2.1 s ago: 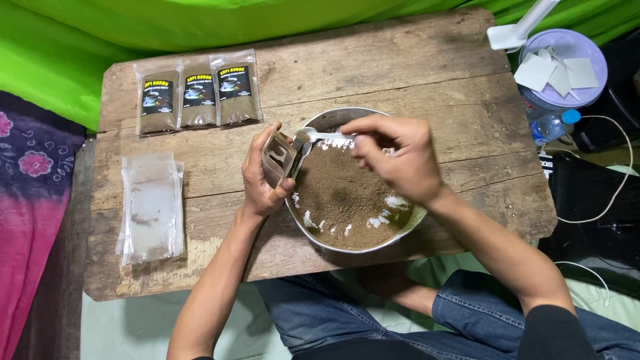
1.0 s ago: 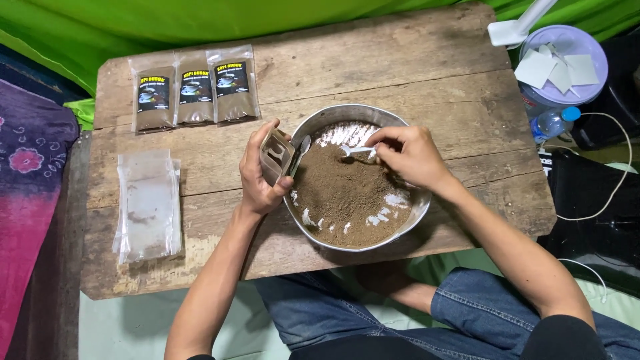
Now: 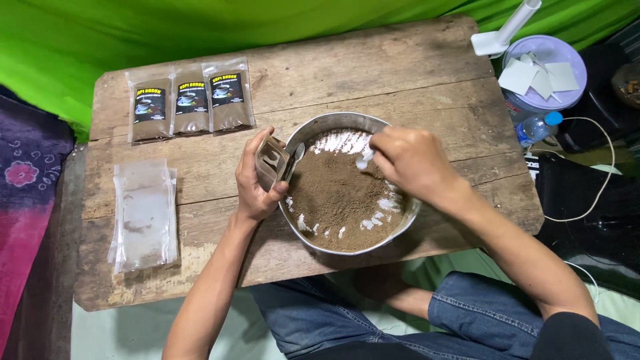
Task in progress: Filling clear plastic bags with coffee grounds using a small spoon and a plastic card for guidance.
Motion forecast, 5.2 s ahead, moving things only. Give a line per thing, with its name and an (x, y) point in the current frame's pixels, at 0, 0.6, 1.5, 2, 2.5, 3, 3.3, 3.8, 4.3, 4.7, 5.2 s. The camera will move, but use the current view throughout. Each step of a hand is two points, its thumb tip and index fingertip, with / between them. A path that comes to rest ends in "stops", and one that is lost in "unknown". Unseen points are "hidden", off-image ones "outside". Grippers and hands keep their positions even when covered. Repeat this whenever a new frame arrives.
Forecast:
clear plastic bag with coffee grounds: (271, 163) (250, 164) (298, 147) (345, 78) (344, 86) (339, 92) (338, 97) (340, 102) stops
left hand: (294, 187)/(272, 127) (251, 171)/(245, 113) (244, 116)/(314, 72) (342, 138)/(334, 117) (343, 136)/(337, 131) (337, 133)/(334, 125) (342, 139)/(335, 128) (343, 140)/(339, 131) (343, 145)/(335, 130) (335, 138)/(334, 129) (324, 133)/(331, 126)
right hand: (379, 149)/(374, 147) (356, 146)/(346, 143) (322, 183)/(312, 151) (345, 131)/(342, 115) (352, 132)/(346, 122) (350, 133)/(345, 134) (350, 134)/(347, 136) (347, 144)/(343, 136) (348, 138)/(344, 138) (357, 132)/(346, 135) (347, 149)/(344, 139)

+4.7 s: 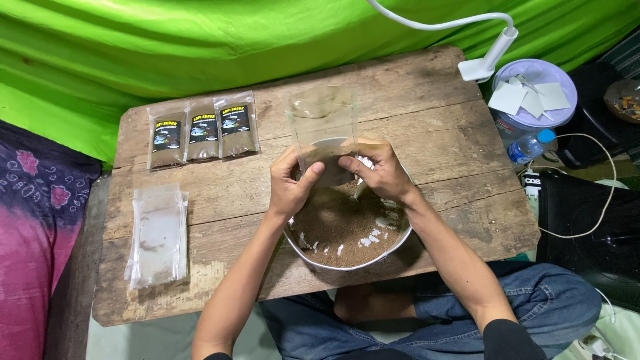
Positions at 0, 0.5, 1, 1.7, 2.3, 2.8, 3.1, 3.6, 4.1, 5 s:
clear plastic bag with coffee grounds: (324, 136) (323, 136) (321, 135) (318, 132) (325, 120) (321, 119) (322, 118) (322, 118) (319, 119) (320, 124)
left hand: (322, 164)/(322, 156) (312, 159)/(319, 154) (313, 157)/(319, 154) (311, 157)/(317, 153) (331, 164)/(325, 160) (330, 166)/(322, 161) (330, 164)/(322, 159) (331, 162)/(323, 159) (329, 163)/(321, 159) (325, 170)/(317, 165)
right hand: (341, 157)/(332, 161) (335, 174)/(332, 165) (334, 177)/(331, 166) (331, 181)/(328, 171) (334, 171)/(331, 168) (335, 169)/(332, 167) (338, 170)/(336, 169) (335, 169)/(333, 168) (335, 169)/(332, 167) (336, 175)/(336, 173)

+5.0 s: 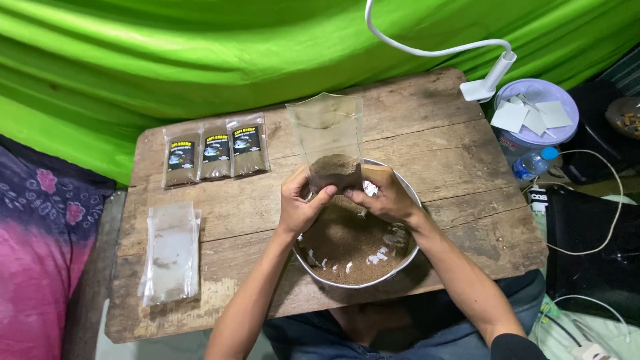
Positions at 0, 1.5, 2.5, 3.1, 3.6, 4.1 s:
clear plastic bag with coffee grounds: (329, 143) (324, 147) (333, 157) (335, 158) stops
left hand: (335, 187)/(327, 182) (335, 186)/(329, 177) (338, 191)/(329, 178) (341, 191)/(324, 163) stops
right hand: (346, 192)/(345, 189) (348, 190)/(345, 190) (340, 190)/(336, 186) (344, 196)/(338, 169) (354, 191)/(340, 167) (349, 194)/(339, 156)

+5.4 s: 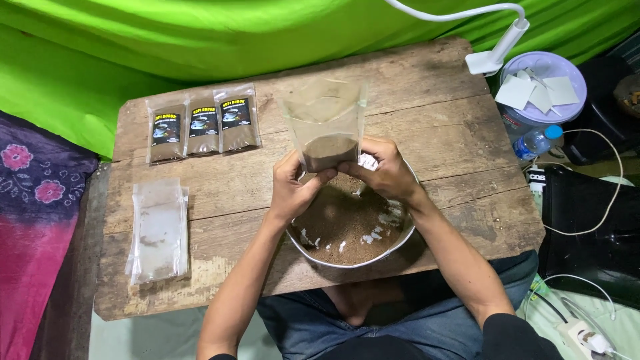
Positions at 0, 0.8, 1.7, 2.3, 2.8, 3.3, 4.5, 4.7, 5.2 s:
clear plastic bag with coffee grounds: (326, 125) (329, 133) (329, 142) (339, 134) (332, 132) (330, 128) (325, 128) (337, 130) (337, 144)
left hand: (340, 171)/(327, 158) (338, 170)/(327, 153) (334, 168)/(328, 157) (341, 173)/(329, 155) (342, 173)/(330, 155) (343, 171)/(331, 161) (340, 171)/(330, 169) (344, 175)/(335, 170) (340, 174)/(329, 165)

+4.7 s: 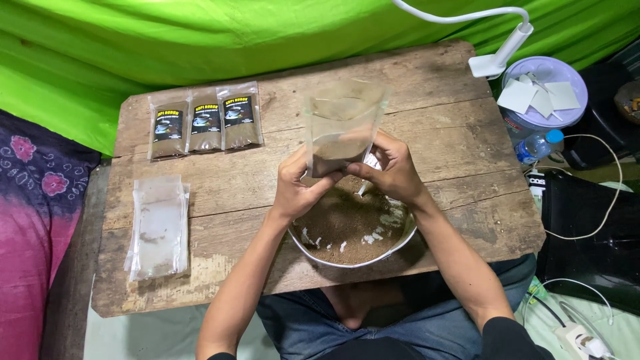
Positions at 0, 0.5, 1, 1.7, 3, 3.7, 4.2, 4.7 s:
clear plastic bag with coffee grounds: (341, 127) (341, 141) (336, 143) (324, 143) (260, 200) (283, 202) stops
small white plastic spoon: (363, 187) (363, 187) (363, 187) (363, 187) (363, 187) (366, 194) (376, 186) (372, 192)
left hand: (347, 172)/(338, 168) (343, 171)/(332, 163) (338, 170)/(330, 158) (341, 174)/(332, 154) (287, 212)/(252, 164) (307, 231)/(273, 170) (314, 226)/(277, 170) (315, 225)/(281, 172)
right hand: (345, 167)/(340, 146) (346, 169)/(338, 152) (345, 170)/(340, 159) (346, 169)/(339, 166) (379, 151)/(375, 139) (369, 174)/(362, 172) (386, 162)/(376, 157) (382, 172)/(372, 170)

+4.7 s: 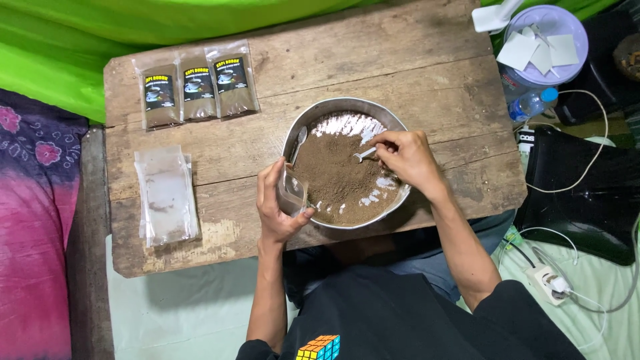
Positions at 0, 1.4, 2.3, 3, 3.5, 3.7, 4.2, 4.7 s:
small white plastic spoon: (368, 152) (335, 167) (349, 162) (357, 160) (359, 160) (362, 157) (346, 164) (331, 169)
right hand: (381, 148)/(371, 146) (355, 157)/(348, 152) (369, 158)/(358, 156) (372, 157)/(360, 155) (375, 161)/(364, 157) (379, 153)/(370, 149) (365, 161)/(357, 155) (354, 180)/(343, 172)

